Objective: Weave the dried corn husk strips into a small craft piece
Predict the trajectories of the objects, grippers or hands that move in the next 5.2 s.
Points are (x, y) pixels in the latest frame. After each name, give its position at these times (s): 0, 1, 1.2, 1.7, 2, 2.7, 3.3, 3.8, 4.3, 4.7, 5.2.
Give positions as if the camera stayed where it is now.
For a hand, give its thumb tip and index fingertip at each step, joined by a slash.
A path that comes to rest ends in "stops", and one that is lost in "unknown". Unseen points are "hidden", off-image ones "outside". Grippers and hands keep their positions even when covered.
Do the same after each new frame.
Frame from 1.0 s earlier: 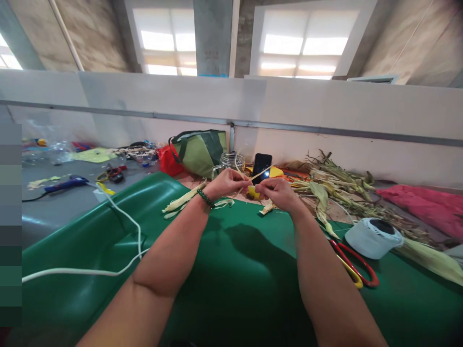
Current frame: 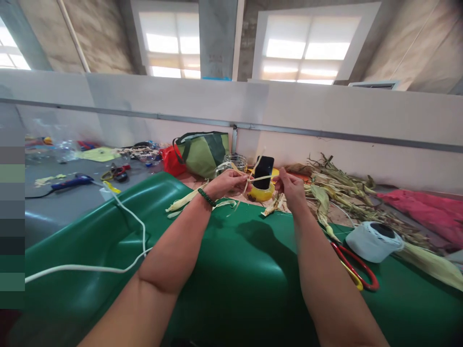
woven corn husk strips: (250, 179) (243, 172) (243, 172) (247, 171) (245, 171) (250, 175) (248, 180) (249, 185) (258, 174) (255, 173) (252, 178)
right hand: (279, 167)/(273, 183) (241, 190)/(242, 202) (243, 190)/(245, 203) (243, 190)/(247, 202) (239, 193)/(241, 205) (255, 182)/(251, 178) (252, 187)/(256, 196) (250, 189)/(252, 197) (260, 180)/(260, 188) (257, 180)/(258, 187) (251, 183)/(250, 190)

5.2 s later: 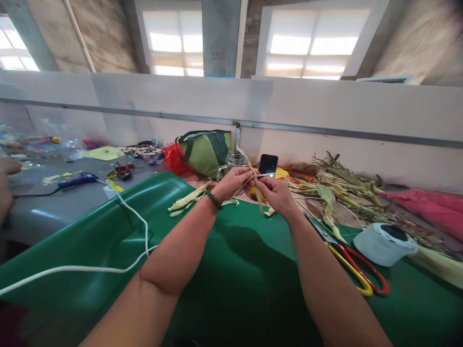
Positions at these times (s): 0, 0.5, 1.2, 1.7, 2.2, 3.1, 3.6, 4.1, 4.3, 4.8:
woven corn husk strips: (255, 177) (254, 179) (252, 180) (253, 179) (252, 184) (257, 184) (267, 175) (261, 179) (258, 177) (253, 193)
left hand: (260, 173)/(259, 178) (258, 177)/(254, 184) (259, 178)/(253, 181) (256, 176)/(252, 185) (257, 184)/(255, 191) unknown
right hand: (255, 182)/(254, 189) (252, 186)/(256, 197) (251, 186)/(254, 201) (259, 179)/(253, 176) (263, 185)/(264, 194) (259, 179)/(261, 189) (300, 159)/(292, 172) (286, 161)/(284, 175) (281, 162)/(279, 176) (266, 180)/(257, 174)

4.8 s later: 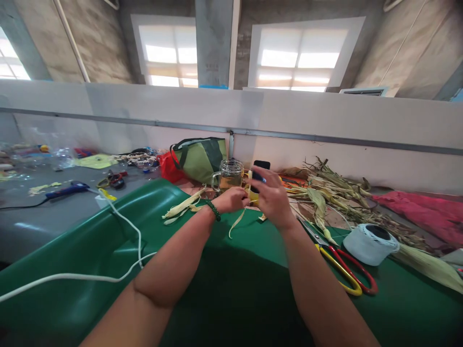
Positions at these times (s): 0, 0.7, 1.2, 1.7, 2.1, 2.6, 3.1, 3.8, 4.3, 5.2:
woven corn husk strips: (247, 198) (244, 180) (245, 180) (245, 181) (249, 184) (251, 187) (242, 181) (247, 182) (250, 184) (249, 185)
left hand: (248, 200)/(247, 206) (238, 178)/(238, 188) (238, 181)/(241, 181) (238, 181)/(240, 182) (245, 187)/(247, 190) (246, 191)/(248, 196) (236, 182)/(237, 187) (254, 184)/(253, 186) (254, 180)/(250, 186) (256, 188)/(250, 189)
right hand: (259, 185)/(249, 179) (259, 184)/(254, 182) (262, 178)/(260, 182) (266, 184)/(263, 180) (273, 170)/(268, 173) (272, 175)/(275, 187) (261, 188)/(258, 187) (251, 185)/(253, 194) (251, 190)/(256, 196) (244, 187)/(247, 192)

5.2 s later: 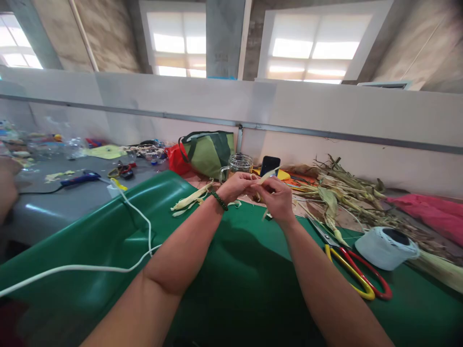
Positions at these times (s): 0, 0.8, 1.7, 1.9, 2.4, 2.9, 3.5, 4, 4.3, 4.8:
woven corn husk strips: (260, 181) (259, 173) (262, 177) (263, 180) (262, 180) (266, 182) (261, 183) (264, 183) (267, 184) (272, 187)
left hand: (266, 184)/(260, 185) (263, 176)/(256, 178) (269, 184)/(259, 187) (268, 187)/(261, 189) (270, 182)/(260, 189) (269, 187)/(261, 192) (257, 187)/(263, 182) (258, 189)/(262, 158) (264, 188)/(266, 158) (282, 205)/(270, 208)
right hand: (255, 183)/(257, 188) (271, 177)/(268, 177) (261, 181)/(259, 191) (260, 183)/(261, 193) (261, 182)/(263, 188) (270, 174)/(267, 176) (264, 185)/(263, 189) (257, 186)/(260, 183) (261, 185)/(266, 186) (282, 169)/(279, 173)

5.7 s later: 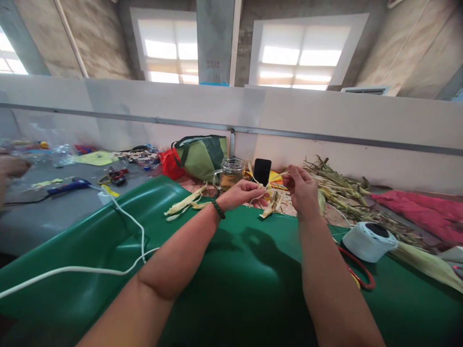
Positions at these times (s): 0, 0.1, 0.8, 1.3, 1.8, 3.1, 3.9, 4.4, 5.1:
woven corn husk strips: (265, 187) (264, 184) (262, 186) (261, 185) (255, 187) (263, 179) (259, 184) stops
left hand: (269, 190)/(267, 199) (266, 186)/(263, 194) (267, 187)/(264, 198) (270, 193)/(262, 203) (264, 192)/(258, 187) (266, 196)/(260, 170) (259, 173)/(258, 182) (261, 176)/(258, 179) (262, 182)/(258, 186)
right hand: (291, 165)/(288, 171) (285, 166)/(277, 174) (279, 169)/(278, 177) (259, 180)/(265, 188) (255, 192)/(257, 194) (258, 186)/(261, 189) (256, 184)/(258, 189) (255, 182)/(258, 190) (257, 183)/(262, 180)

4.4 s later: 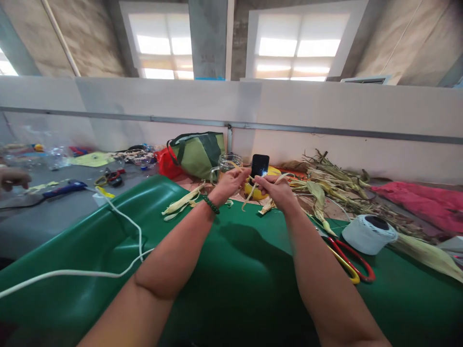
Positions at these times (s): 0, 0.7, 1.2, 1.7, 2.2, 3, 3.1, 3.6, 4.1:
left hand: (257, 172)/(256, 176) (259, 178)/(256, 183) (251, 172)/(250, 183) (251, 180)/(246, 185) (257, 188)/(253, 196) (258, 186)/(253, 189) (255, 185)/(252, 184) (253, 191)/(254, 170) (256, 190)/(260, 174)
right hand: (252, 178)/(256, 187) (253, 179)/(259, 176) (253, 182)/(258, 175) (263, 174)/(267, 174) (252, 173)/(253, 184) (266, 167)/(261, 177) (271, 166)/(271, 166) (252, 189)/(250, 188) (254, 187)/(249, 187)

